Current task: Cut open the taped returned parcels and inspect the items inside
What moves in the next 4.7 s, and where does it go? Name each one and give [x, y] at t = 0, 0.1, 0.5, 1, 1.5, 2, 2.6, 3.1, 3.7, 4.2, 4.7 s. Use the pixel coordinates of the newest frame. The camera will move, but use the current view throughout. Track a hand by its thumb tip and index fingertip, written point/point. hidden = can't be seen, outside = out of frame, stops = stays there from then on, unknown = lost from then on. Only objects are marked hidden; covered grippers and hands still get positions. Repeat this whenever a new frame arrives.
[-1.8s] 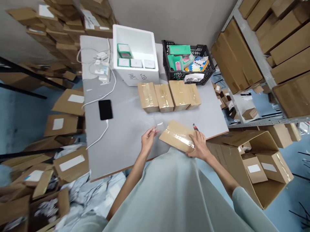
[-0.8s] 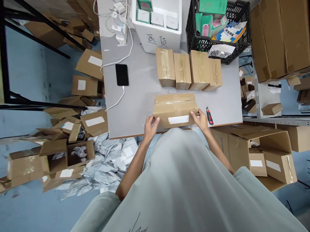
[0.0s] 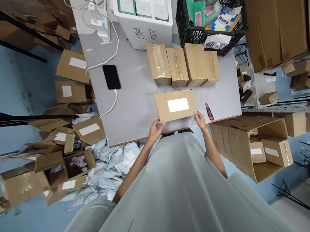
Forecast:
taped cardboard parcel with white label: [176, 106] [176, 105] [176, 104] [182, 114] [181, 112] [181, 110] [182, 111] [183, 110] [183, 112] [182, 111] [182, 110]
left hand: [164, 121]/[162, 118] [165, 121]/[162, 117] [164, 120]/[161, 116] [165, 117]/[162, 117] [158, 115]/[159, 116] [163, 123]/[164, 119] [165, 120]/[165, 119] [168, 121]/[165, 119] [166, 116]/[164, 115] [161, 120]/[165, 119] [167, 114]/[164, 113]

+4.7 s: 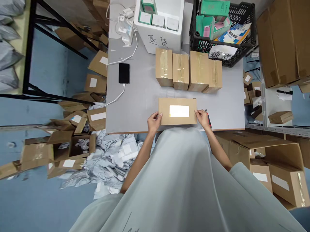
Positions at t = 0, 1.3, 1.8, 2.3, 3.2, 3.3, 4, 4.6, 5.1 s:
taped cardboard parcel with white label: [178, 111] [189, 109] [181, 111] [163, 111] [178, 107] [176, 106] [173, 113] stops
medium taped cardboard parcel: [164, 66] [164, 66] [164, 66] [164, 66] [164, 66] [164, 66] [164, 66] [172, 67] [181, 67]
short taped cardboard parcel: [181, 71] [181, 71] [181, 71] [181, 71] [181, 71] [181, 71] [181, 71] [187, 72] [210, 74]
larger taped cardboard parcel: [199, 70] [199, 70] [199, 70] [199, 70] [199, 70] [199, 70] [199, 70] [205, 70] [226, 75]
small taped cardboard parcel: [215, 75] [215, 75] [215, 75] [215, 75] [215, 75] [215, 75] [215, 75] [220, 75] [241, 78]
left hand: [162, 113]/[160, 112] [179, 116]/[173, 108] [165, 112]/[163, 108] [156, 112]/[157, 115] [155, 98]/[160, 102] [155, 102]/[158, 103] [152, 84]/[148, 80] [168, 75]/[166, 75] unknown
right hand: [195, 109]/[193, 113] [209, 108]/[209, 115] [200, 109]/[196, 114] [152, 134]/[148, 120] [201, 97]/[195, 104] [201, 101]/[196, 107] [196, 91]/[202, 87] [201, 89]/[213, 84] [222, 90]/[233, 85]

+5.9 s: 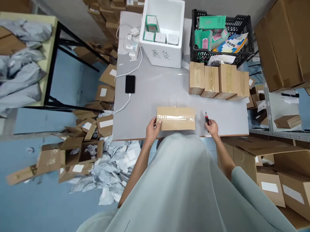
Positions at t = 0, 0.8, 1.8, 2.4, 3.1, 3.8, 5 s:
taped cardboard parcel with white label: [176, 119] [188, 118] [188, 119] [187, 119] [188, 120] [188, 119] [181, 117]
red and black utility knife: [208, 121] [181, 123] [181, 121] [224, 120] [188, 122] [215, 120] [201, 119]
left hand: [161, 121]/[158, 116] [176, 125]/[172, 118] [176, 125]/[172, 117] [175, 125]/[171, 118] [181, 124]/[176, 116] [182, 124]/[176, 115] [167, 120]/[167, 111]
right hand: [207, 123]/[208, 120] [183, 126]/[183, 122] [181, 122]/[183, 121] [225, 122]/[226, 121] [193, 122]/[189, 120] [220, 120]/[217, 120] [198, 119]/[197, 116]

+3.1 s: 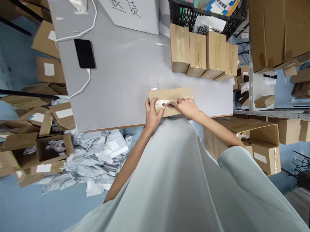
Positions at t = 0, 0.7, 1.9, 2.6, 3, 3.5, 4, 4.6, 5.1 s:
taped cardboard parcel with white label: [171, 102] [172, 102] [164, 99] [171, 98] [172, 98] [174, 97] [176, 98] stops
red and black utility knife: [171, 104] [202, 102] [187, 100] [181, 102] [161, 112] [155, 111] [152, 111] [151, 114] [150, 114]
left hand: [164, 107]/[157, 98] [165, 107]/[157, 98] [144, 103]/[144, 91] [148, 92]/[146, 87] [147, 93]/[146, 90] [148, 95]/[150, 93] [149, 98]/[152, 95] [151, 102]/[153, 96] [149, 103]/[151, 98]
right hand: [178, 105]/[173, 103] [207, 102]/[204, 102] [183, 100]/[182, 98] [180, 106]/[178, 97] [164, 117]/[157, 106] [162, 118]/[157, 106] [157, 123]/[154, 109] [156, 127]/[155, 112] [154, 125]/[153, 112]

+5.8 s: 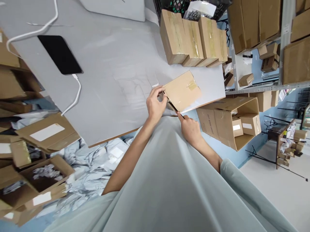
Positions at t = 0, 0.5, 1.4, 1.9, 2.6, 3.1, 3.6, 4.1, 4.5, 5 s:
taped cardboard parcel with white label: [182, 91] [181, 91] [175, 90] [176, 90] [179, 91] [177, 90] [181, 92] stops
red and black utility knife: [176, 111] [207, 94] [197, 89] [196, 86] [203, 94] [196, 88] [208, 102] [209, 101] [212, 97] [211, 86]
left hand: [165, 95]/[166, 89] [188, 90]/[188, 86] [190, 90]/[192, 87] [192, 90]/[194, 86] [191, 89]/[193, 88] [193, 89]/[194, 87] [193, 88]/[195, 88] [205, 81]/[197, 87] [184, 75]/[179, 82] [151, 80]/[143, 81]
right hand: [185, 122]/[179, 113] [210, 98]/[205, 88] [201, 97]/[196, 87] [199, 98]/[195, 85] [207, 104]/[202, 94] [201, 101]/[197, 89] [209, 105]/[206, 98] [210, 104]/[205, 98] [215, 101]/[210, 95] [213, 90]/[210, 82]

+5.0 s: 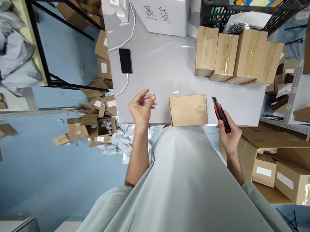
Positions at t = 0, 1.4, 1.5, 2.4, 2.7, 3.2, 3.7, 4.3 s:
taped cardboard parcel with white label: [188, 110] [188, 110] [188, 110] [188, 110] [189, 111] [189, 111] [171, 112] [187, 109]
red and black utility knife: [221, 115] [211, 121] [212, 121] [210, 116] [210, 116] [218, 114] [215, 111] [212, 109]
left hand: [155, 93]/[151, 92] [149, 96]/[150, 94] [152, 98]/[150, 95] [175, 92]/[176, 86] [177, 96]/[179, 90] [181, 112]/[177, 93] [154, 112]/[147, 102] [167, 109]/[166, 105]
right hand: [220, 121]/[223, 110] [208, 124]/[214, 114] [208, 124]/[214, 114] [208, 120]/[211, 111] [208, 120]/[211, 110] [215, 117]/[217, 111] unknown

